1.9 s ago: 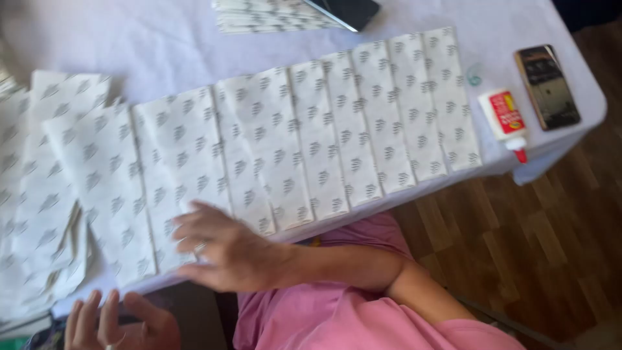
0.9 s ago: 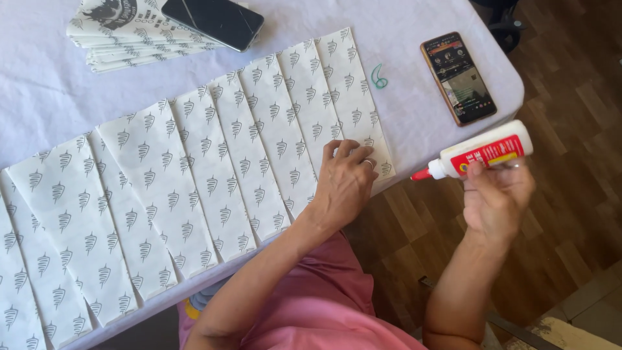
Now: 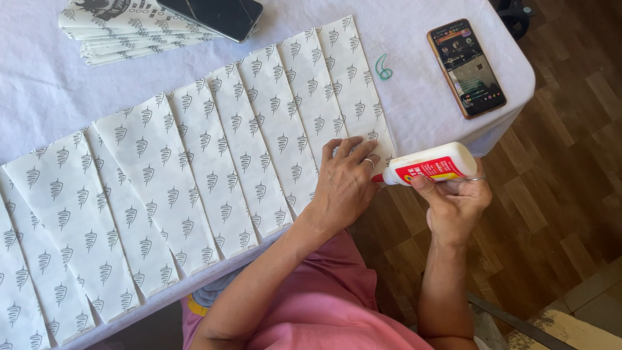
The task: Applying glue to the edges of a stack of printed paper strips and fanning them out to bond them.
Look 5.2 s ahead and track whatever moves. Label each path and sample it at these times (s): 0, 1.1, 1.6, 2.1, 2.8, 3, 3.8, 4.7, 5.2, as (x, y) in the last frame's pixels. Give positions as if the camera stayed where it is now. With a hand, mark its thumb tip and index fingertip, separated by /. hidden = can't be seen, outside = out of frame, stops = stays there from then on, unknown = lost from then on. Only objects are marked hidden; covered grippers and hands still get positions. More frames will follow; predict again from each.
white glue bottle with red nozzle: (430, 167) (470, 161) (442, 169) (458, 163) (482, 162) (446, 168) (413, 178) (417, 180) (353, 196)
left hand: (367, 179)/(373, 161) (355, 170)/(373, 156) (342, 186)/(335, 179) (346, 175)/(359, 175) (345, 171)/(361, 168) (334, 185)/(332, 181) (345, 199)/(334, 181) (302, 191)/(302, 191) (313, 230)/(303, 202)
right hand: (416, 176)/(445, 161) (458, 165)/(488, 153) (433, 178)/(466, 156) (445, 168)/(472, 161) (475, 167)/(501, 154) (440, 176)/(469, 160) (401, 187)/(437, 169) (413, 186)/(439, 163) (348, 208)/(375, 180)

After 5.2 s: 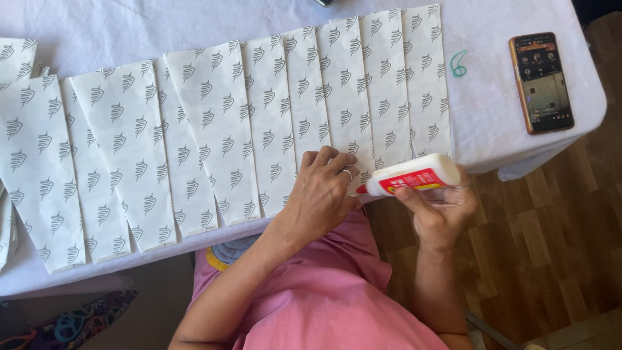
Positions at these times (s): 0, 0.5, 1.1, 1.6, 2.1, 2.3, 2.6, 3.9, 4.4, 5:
white glue bottle with red nozzle: (412, 178) (443, 178) (450, 174) (395, 176) (383, 179) (402, 179) (364, 181) (337, 186) (332, 190) (375, 174)
left hand: (359, 204)/(356, 175) (360, 190)/(355, 174) (346, 174)/(356, 178) (319, 203)/(317, 187) (319, 208)/(316, 185) (320, 202)/(317, 184) (310, 184)/(317, 185) (280, 227)/(276, 200) (268, 202)/(279, 198) (264, 198)/(282, 195)
right hand: (398, 191)/(432, 169) (428, 189)/(465, 172) (436, 186)/(474, 167) (381, 193)/(415, 170) (375, 195)/(405, 174) (392, 192)/(427, 171) (353, 198)/(382, 174) (332, 203)/(356, 180) (326, 207)/(351, 186) (363, 188)/(393, 161)

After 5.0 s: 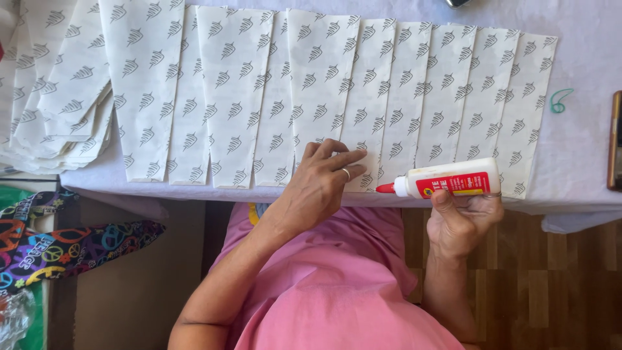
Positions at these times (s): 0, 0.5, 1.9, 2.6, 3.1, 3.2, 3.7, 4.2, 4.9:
white glue bottle with red nozzle: (449, 181) (391, 172) (403, 174) (311, 161) (341, 165) (327, 165) (358, 165) (290, 162) (309, 160)
left hand: (347, 171)/(363, 174) (312, 194)/(314, 173) (284, 169)/(304, 167) (268, 196)/(270, 171) (271, 180)/(269, 169) (267, 177)/(270, 170) (251, 171)/(264, 168) (227, 197)/(224, 174) (228, 187)/(225, 173)
right hand: (434, 191)/(471, 174) (378, 187)/(411, 168) (388, 187)/(426, 168) (305, 180)/(330, 158) (332, 186)/(360, 164) (318, 183)/(343, 161) (345, 178)/(380, 158) (283, 180)/(305, 155) (302, 177)/(326, 154)

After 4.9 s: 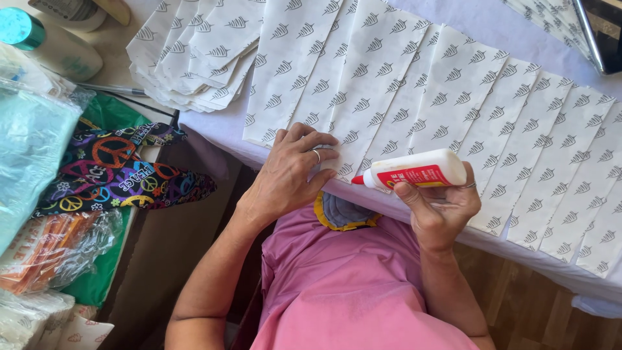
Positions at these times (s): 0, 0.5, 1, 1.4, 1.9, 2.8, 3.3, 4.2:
white glue bottle with red nozzle: (414, 172) (389, 162) (389, 166) (398, 169) (412, 156) (359, 146) (333, 137) (310, 123)
left hand: (335, 174)/(337, 160) (329, 160)/(338, 158) (323, 156)/(336, 159) (320, 159)/(336, 160) (299, 142)/(307, 138) (288, 164)/(295, 147) (283, 148)/(295, 147) (253, 146)/(261, 128)
right hand: (402, 186)/(435, 172) (375, 177)/(407, 162) (377, 180)/(408, 165) (383, 184)/(417, 167) (395, 170)/(436, 153) (345, 162)/(375, 141) (322, 154)/(351, 134) (303, 144)/(329, 124)

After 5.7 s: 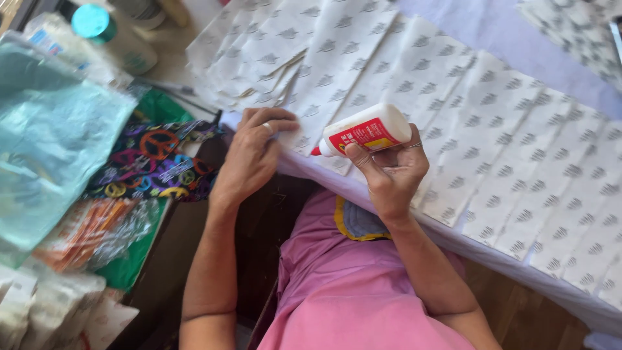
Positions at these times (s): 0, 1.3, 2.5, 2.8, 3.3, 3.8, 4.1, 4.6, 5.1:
white glue bottle with red nozzle: (363, 132) outside outside stops
left hand: (272, 144)/(300, 130) (582, 288)/(599, 290) (612, 301)/(595, 296) (593, 286)/(582, 282) (578, 283)/(594, 279) (588, 289)/(604, 280) (591, 286)/(610, 284) (595, 290)/(608, 282) (585, 289)/(574, 284)
right hand: (350, 149)/(379, 135) outside outside outside outside outside outside (605, 296)/outside (608, 295)/(609, 293)

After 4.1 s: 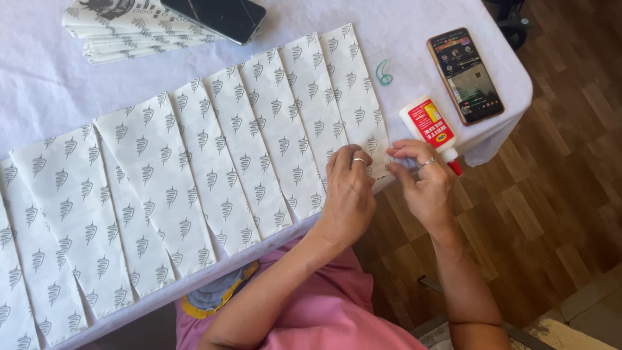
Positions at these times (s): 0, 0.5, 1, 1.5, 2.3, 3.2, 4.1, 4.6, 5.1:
left hand: (368, 179)/(370, 168) (336, 206)/(335, 192) (344, 201)/(339, 203) (339, 195)/(334, 199) (342, 195)/(337, 186) (301, 220)/(301, 211) (305, 211)/(301, 216) (312, 207)/(304, 205) (295, 219)/(305, 204)
right hand: (387, 159)/(395, 156) (354, 196)/(351, 184) (360, 189)/(357, 189) (351, 184)/(360, 185) (350, 178)/(357, 177) (315, 214)/(310, 209) (315, 203)/(323, 200) (315, 198)/(317, 193) (309, 200)/(316, 192)

